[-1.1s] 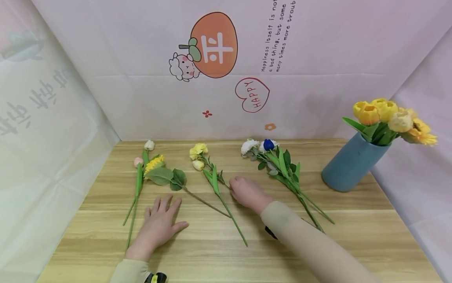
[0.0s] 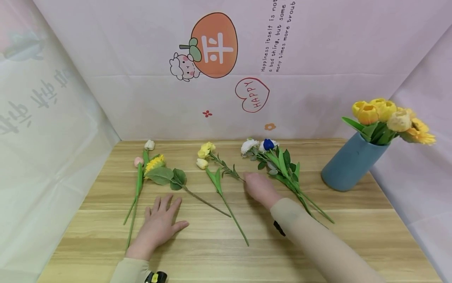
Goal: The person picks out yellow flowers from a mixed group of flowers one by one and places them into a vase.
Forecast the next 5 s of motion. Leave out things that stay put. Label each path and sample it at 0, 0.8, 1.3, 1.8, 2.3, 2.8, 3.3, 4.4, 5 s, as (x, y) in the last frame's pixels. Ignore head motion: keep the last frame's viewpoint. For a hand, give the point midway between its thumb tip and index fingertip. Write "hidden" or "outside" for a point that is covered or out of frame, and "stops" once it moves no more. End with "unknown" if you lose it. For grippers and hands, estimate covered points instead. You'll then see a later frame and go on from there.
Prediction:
yellow carnation: (222, 165) (227, 159) (228, 147) (237, 143) (249, 139) (268, 127) (286, 113) (329, 98) (333, 99)
right hand: (252, 182) (269, 170) (280, 155) unknown

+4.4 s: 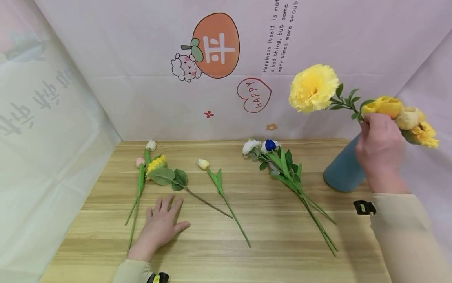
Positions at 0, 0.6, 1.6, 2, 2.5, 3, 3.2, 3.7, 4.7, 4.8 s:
yellow carnation: (332, 98) (336, 100) (388, 115) (418, 123) (423, 128) (425, 135) (426, 135) (424, 131) stops
right hand: (370, 118) (379, 124) (390, 141) (389, 143) (393, 139) (389, 143) (390, 146) (331, 158) (245, 184) (240, 190)

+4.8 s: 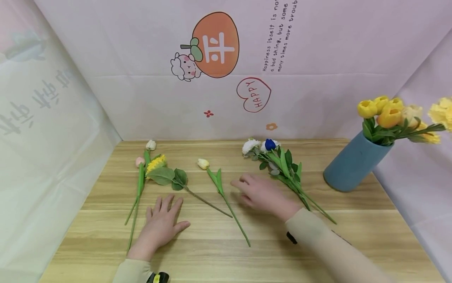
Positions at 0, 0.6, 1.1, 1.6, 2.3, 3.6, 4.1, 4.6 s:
pale yellow tulip: (218, 183) (218, 183) (227, 182) (230, 182) (232, 183) (270, 151) (290, 139) (315, 123)
right hand: (240, 190) (229, 206) (241, 202) (251, 194) (255, 191) (306, 147) (327, 137) (343, 128)

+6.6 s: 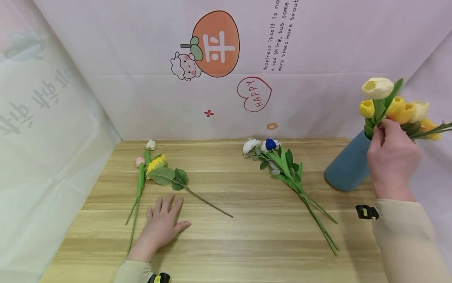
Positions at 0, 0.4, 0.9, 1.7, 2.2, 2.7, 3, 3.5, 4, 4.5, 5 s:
pale yellow tulip: (382, 107) (389, 107) (382, 113) (384, 119) stops
sunflower with broad leaves: (172, 177) (172, 177) (172, 177) (172, 177) (172, 177) (172, 177) (172, 177) (172, 177) (178, 178) (194, 174) (213, 178)
right hand: (387, 124) (391, 123) (388, 136) (333, 161) (274, 171) (241, 189) (231, 202) (223, 207) (233, 202) (249, 204) (270, 205)

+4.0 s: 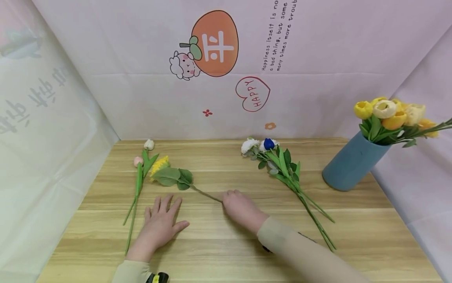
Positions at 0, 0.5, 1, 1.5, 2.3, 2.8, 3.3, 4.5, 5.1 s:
sunflower with broad leaves: (177, 178) (193, 174) (211, 177) (212, 178) (212, 178) (212, 178) (216, 167) hidden (287, 124)
right hand: (232, 202) (247, 203) (268, 205) (262, 199) (237, 191) (239, 188) (253, 174) unknown

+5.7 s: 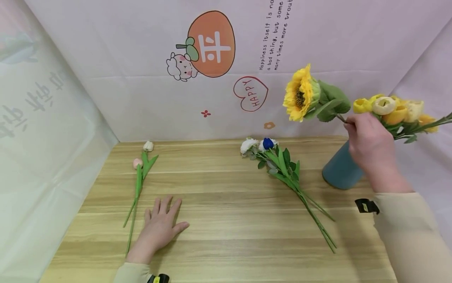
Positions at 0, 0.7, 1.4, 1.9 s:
sunflower with broad leaves: (321, 101) (351, 96) (398, 114) (406, 113)
right hand: (352, 121) (371, 122) (386, 144) (393, 140)

